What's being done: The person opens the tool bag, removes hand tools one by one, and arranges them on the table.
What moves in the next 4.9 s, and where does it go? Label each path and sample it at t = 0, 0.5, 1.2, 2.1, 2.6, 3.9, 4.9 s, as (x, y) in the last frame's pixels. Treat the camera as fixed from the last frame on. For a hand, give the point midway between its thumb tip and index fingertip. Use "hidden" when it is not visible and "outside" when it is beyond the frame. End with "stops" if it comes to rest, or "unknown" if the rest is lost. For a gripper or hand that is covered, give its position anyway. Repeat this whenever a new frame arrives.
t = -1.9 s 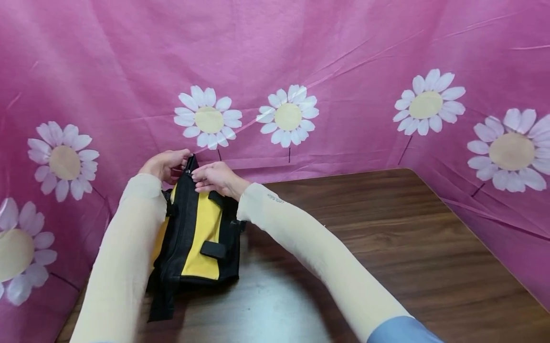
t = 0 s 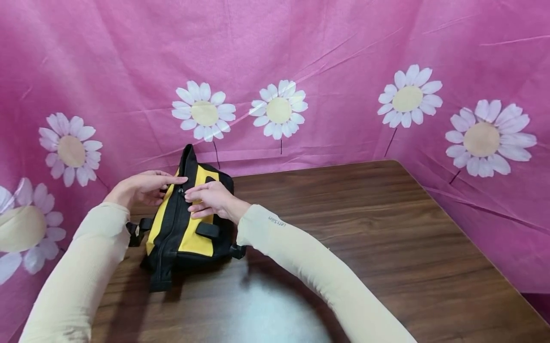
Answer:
left hand: (184, 183) (178, 182) (175, 177) (175, 197) (171, 208) (162, 198) (164, 196)
right hand: (186, 196) (188, 199) (181, 219) (176, 242) (174, 245) (170, 258) (172, 200)

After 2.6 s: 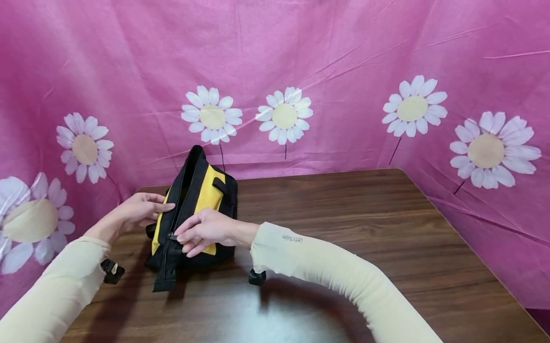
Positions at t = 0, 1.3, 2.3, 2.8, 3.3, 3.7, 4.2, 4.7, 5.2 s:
left hand: (177, 207) (168, 198) (171, 195) (169, 193) (164, 193) (157, 200) (147, 199) (138, 200) (130, 206)
right hand: (178, 242) (173, 255) (178, 199) (175, 210) (194, 201) (205, 196) (224, 193) (237, 190) (245, 198)

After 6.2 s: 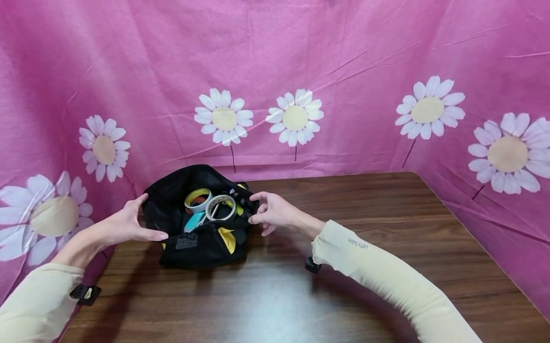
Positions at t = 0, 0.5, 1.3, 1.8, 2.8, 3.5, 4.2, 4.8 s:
left hand: (157, 214) (161, 225) (165, 235) (167, 233) (170, 220) (182, 233) stops
right hand: (253, 212) (254, 218) (259, 225) (256, 225) (218, 156) (211, 178) (224, 191) (229, 190)

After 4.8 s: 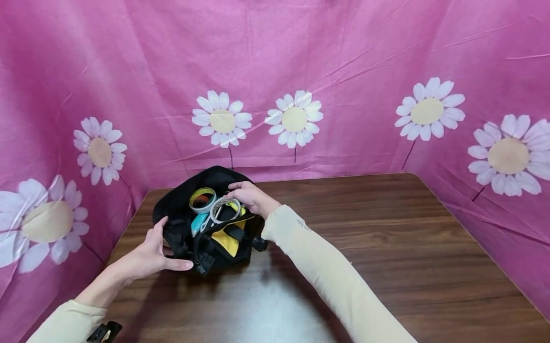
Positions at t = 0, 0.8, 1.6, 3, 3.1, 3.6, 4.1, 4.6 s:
white tape roll: (225, 210) (208, 223) (205, 225) (202, 219) (200, 217) (216, 199) (259, 169) (276, 177)
left hand: (179, 240) (184, 243) (185, 246) (187, 251) (188, 251) (189, 252) (186, 252) (184, 256)
right hand: (228, 193) (222, 205) (214, 218) (209, 209) (210, 206) (229, 187) (273, 162) (291, 171)

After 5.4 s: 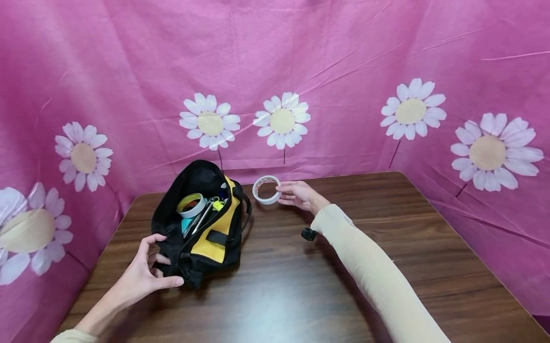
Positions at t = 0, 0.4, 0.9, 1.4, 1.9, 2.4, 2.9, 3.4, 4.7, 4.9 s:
white tape roll: (267, 191) (267, 195) (264, 198) (262, 197) (258, 197) stops
left hand: (174, 261) (175, 261) (173, 262) (173, 262) (173, 261) (172, 261) (173, 261) (174, 249) stops
right hand: (282, 188) (281, 193) (280, 195) (281, 195) (282, 194) (278, 192) (248, 166) (196, 164) (207, 209) (207, 206)

